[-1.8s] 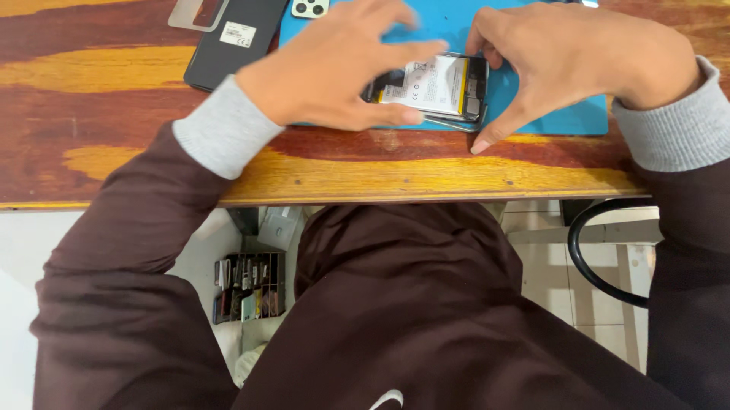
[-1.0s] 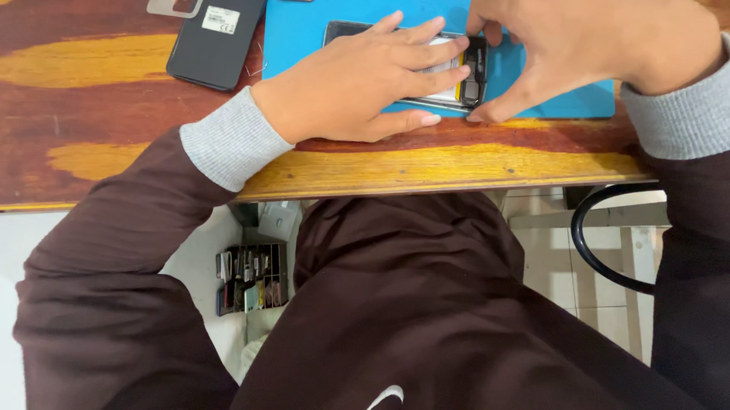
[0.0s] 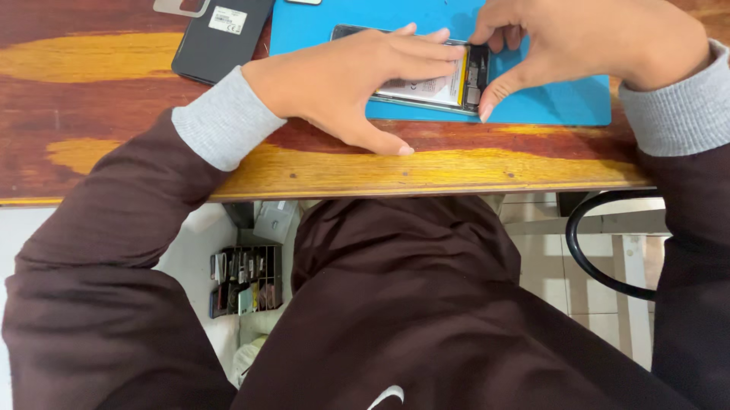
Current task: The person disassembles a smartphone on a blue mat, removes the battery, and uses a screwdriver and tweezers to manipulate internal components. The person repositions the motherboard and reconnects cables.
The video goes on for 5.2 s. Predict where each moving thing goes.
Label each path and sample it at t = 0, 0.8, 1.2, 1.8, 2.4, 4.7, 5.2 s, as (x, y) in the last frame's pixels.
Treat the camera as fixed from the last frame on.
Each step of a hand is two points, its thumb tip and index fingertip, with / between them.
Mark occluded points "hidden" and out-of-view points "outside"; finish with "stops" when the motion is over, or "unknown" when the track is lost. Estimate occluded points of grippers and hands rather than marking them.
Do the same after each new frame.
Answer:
left hand: (401, 153)/(458, 66) (421, 105)/(457, 76) (419, 104)/(458, 78) (416, 104)/(448, 76) (420, 105)/(453, 80) (435, 121)/(459, 103) (433, 118)/(459, 104)

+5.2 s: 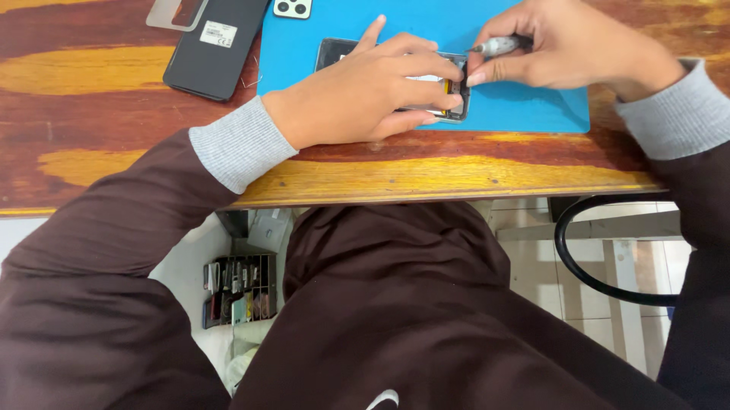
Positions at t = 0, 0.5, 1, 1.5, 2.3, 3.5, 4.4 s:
silver precision screwdriver: (504, 46) (500, 61) (535, 21) (527, 45) (499, 68) (527, 66) (514, 62)
left hand: (424, 123)/(449, 109) (429, 124)/(447, 105) (426, 123)/(454, 99) (422, 124)/(458, 90) (426, 124)/(454, 81) (422, 128)/(458, 102) (430, 108)/(436, 92)
right hand: (475, 81)/(473, 71) (471, 97)/(465, 82) (504, 62)/(510, 46) (508, 75)/(513, 60) (487, 93)/(467, 80) (514, 85)/(509, 71) (500, 81)/(484, 70)

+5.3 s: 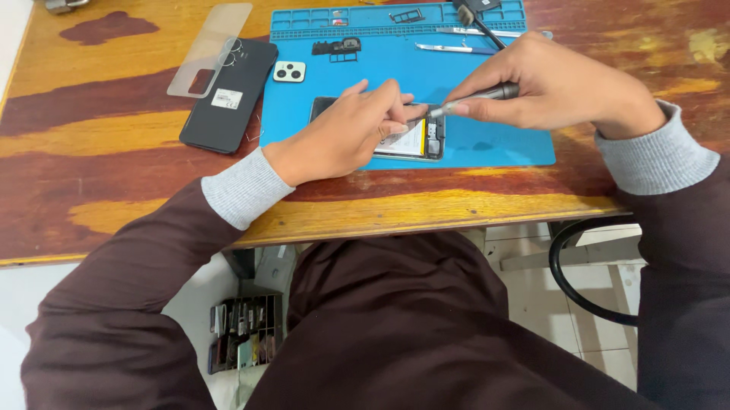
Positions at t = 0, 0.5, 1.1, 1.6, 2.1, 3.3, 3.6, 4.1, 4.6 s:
silver precision screwdriver: (477, 98) (478, 93) (470, 93) (468, 93) (468, 93) (454, 48) (455, 51) (452, 68) (454, 67)
left hand: (396, 125)/(391, 120) (398, 118)/(383, 119) (396, 109)/(385, 117) (396, 109)/(388, 119) (395, 106)/(389, 117) (411, 124)/(402, 124) (433, 162)/(429, 137) (439, 175)/(441, 139) (436, 176)/(440, 137)
right hand: (466, 115)/(453, 103) (468, 107)/(457, 92) (456, 107)/(450, 92) (457, 108)/(449, 93) (455, 108)/(448, 94) (445, 77)/(475, 6) (450, 81)/outside (445, 95)/(461, 28) (446, 98)/(465, 34)

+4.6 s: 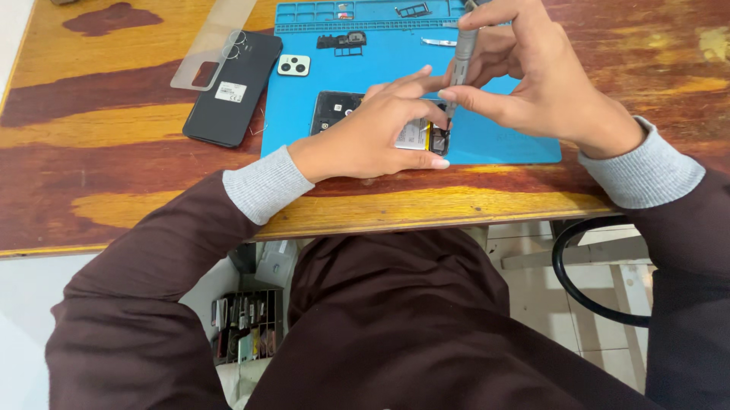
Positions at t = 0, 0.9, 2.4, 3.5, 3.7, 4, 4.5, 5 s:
silver precision screwdriver: (461, 61) (462, 74) (453, 102) (462, 81) (462, 76) (458, 74) (483, 48) (487, 49)
left hand: (440, 171)/(445, 133) (441, 178)/(449, 122) (439, 164)/(445, 139) (439, 168)/(447, 121) (440, 169)/(446, 101) (387, 183)/(409, 84) (361, 155)/(374, 100) (342, 152)/(359, 88)
right hand: (452, 93)/(472, 28) (478, 92)/(478, 53) (487, 107)/(472, 84) (472, 85)/(485, 61) (465, 91)/(486, 55) (452, 98)/(485, 62) (483, 46)/(500, 34) (498, 42)/(505, 27)

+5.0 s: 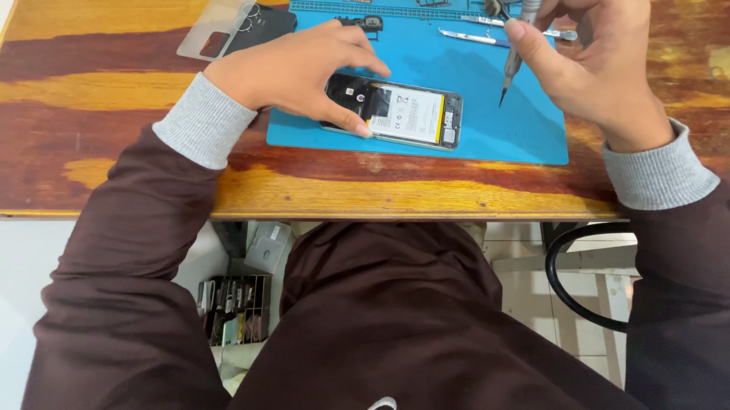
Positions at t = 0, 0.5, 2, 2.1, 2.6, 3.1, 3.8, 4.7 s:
silver precision screwdriver: (518, 43) (521, 34) (550, 18) (548, 20) (536, 22) (508, 94) (503, 86) (499, 75)
left hand: (360, 138)/(382, 74) (374, 136)/(382, 78) (366, 150)/(364, 78) (364, 152)/(366, 76) (390, 148)/(409, 50) (399, 148)/(409, 58) (402, 150)/(416, 68) (442, 144)/(453, 73)
right hand: (530, 37)/(539, 21) (537, 26)/(540, 16) outside/(559, 23) outside/(557, 21) (514, 49)/(523, 41) (475, 145)/(487, 118) (476, 144)/(480, 79) (476, 129)/(465, 77)

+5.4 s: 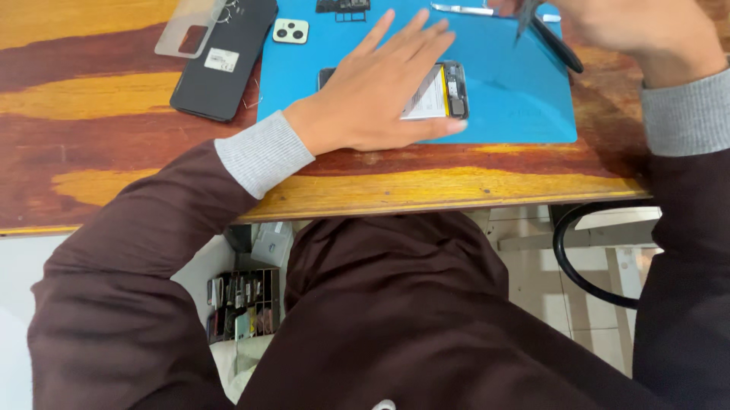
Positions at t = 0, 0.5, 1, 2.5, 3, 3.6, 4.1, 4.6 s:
left hand: (456, 130)/(449, 36) (467, 113)/(460, 43) (352, 123)/(361, 35) outside (400, 24)/(401, 26) outside/(391, 16) outside/(393, 23) outside/(392, 23)

